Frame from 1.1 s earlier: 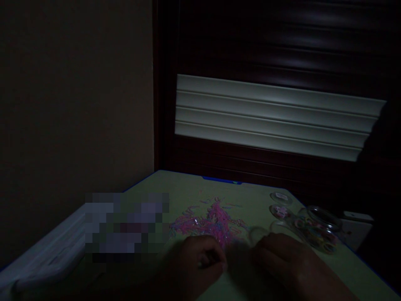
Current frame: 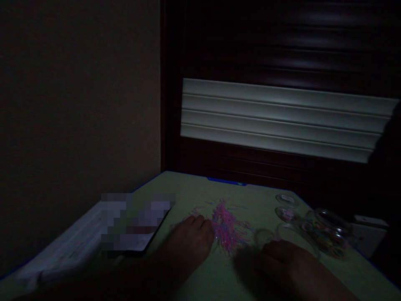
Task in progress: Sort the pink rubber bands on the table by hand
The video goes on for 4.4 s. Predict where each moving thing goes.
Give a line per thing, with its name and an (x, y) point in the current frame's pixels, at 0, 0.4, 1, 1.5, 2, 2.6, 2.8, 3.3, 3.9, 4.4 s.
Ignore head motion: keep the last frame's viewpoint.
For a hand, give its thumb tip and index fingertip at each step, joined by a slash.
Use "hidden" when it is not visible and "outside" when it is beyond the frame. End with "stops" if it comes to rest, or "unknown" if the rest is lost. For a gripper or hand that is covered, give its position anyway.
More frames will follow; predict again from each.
light pink rubber band: hidden hidden hidden hidden hidden hidden (231, 260) (238, 269) (243, 275) (247, 267)
left hand: (202, 234)/(210, 234) (201, 233)/(206, 237) (203, 235)/(208, 237) (203, 235)/(208, 237) (209, 237)/(217, 235) (222, 250)/(223, 258) (229, 260)/(233, 265) (239, 271)/(233, 263) (240, 279)/(235, 271) (239, 271)/(236, 267)
right hand: (265, 269)/(257, 275) (266, 273)/(260, 278) (263, 269)/(261, 278) (266, 273)/(260, 279) (263, 272)/(258, 275) (267, 271)/(261, 277) (270, 270)/(260, 274) (255, 279)/(251, 276) (251, 275)/(249, 284) (262, 271)/(250, 279)

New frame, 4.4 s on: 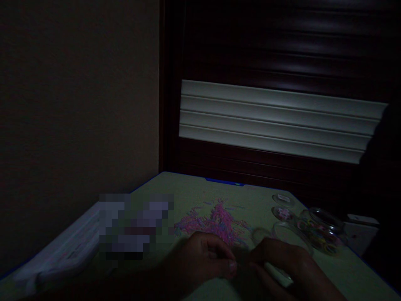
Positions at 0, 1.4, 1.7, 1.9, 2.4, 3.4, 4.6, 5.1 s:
light pink rubber band: (245, 265) (257, 229) (278, 213) (283, 215) hidden hidden hidden hidden
left hand: (237, 269)/(234, 265) (238, 265)/(234, 269) (239, 266)/(233, 269) (237, 267)/(232, 267) (239, 267)/(232, 267) (210, 243)/(217, 245) (208, 241)/(213, 245) (208, 243)/(214, 246)
right hand: (259, 268)/(248, 276) (280, 248)/(260, 235) (308, 240)/(282, 217) (308, 237)/(282, 219) (301, 240)/(279, 224) (265, 266)/(258, 275) (266, 268)/(260, 275) (263, 266)/(261, 275)

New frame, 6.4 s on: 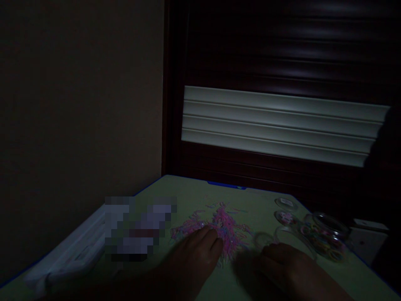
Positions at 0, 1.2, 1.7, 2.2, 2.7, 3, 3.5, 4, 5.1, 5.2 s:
light pink rubber band: hidden hidden hidden (275, 225) (285, 221) (286, 221) hidden hidden hidden hidden
right hand: (268, 273)/(262, 279) (255, 273)/(254, 287) (258, 270)/(257, 281) (297, 243)/(275, 228) (307, 245)/(286, 232) (309, 244)/(284, 228) (311, 250)/(283, 223) (302, 242)/(282, 230) (275, 260)/(260, 260) (274, 260)/(262, 262)

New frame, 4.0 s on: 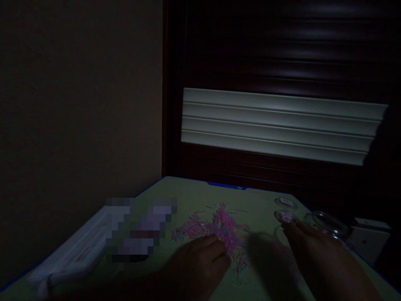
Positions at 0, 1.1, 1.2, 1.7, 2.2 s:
left hand: (226, 264)/(223, 274) (215, 260)/(215, 267) (215, 260)/(215, 268) (216, 264)/(217, 270) (213, 257)/(217, 266)
right hand: (302, 240)/(282, 229) (275, 259)/(260, 259) (274, 259)/(262, 261) stops

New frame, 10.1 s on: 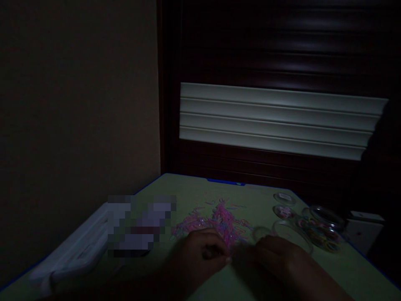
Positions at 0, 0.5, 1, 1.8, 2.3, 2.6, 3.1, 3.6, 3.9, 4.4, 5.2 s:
light pink rubber band: (230, 260) (242, 273) (245, 247) (285, 218) hidden hidden hidden hidden hidden hidden hidden
left hand: (226, 260)/(230, 261) (236, 275)/(237, 274) (231, 259)/(231, 260) (223, 247)/(223, 250) (220, 243)/(222, 246) (213, 236)/(217, 240) (201, 235)/(204, 242) (204, 236)/(207, 241) (207, 236)/(208, 243) (210, 238)/(210, 245) (226, 253)/(227, 254)
right hand: (262, 265)/(254, 268) (255, 271)/(246, 278) (269, 257)/(253, 257) (311, 237)/(287, 219) (287, 239)/(268, 230) (265, 268)/(259, 279) (265, 267)/(259, 278) (265, 265)/(260, 277) (264, 266)/(260, 278) (265, 267)/(258, 277) (267, 269)/(259, 276)

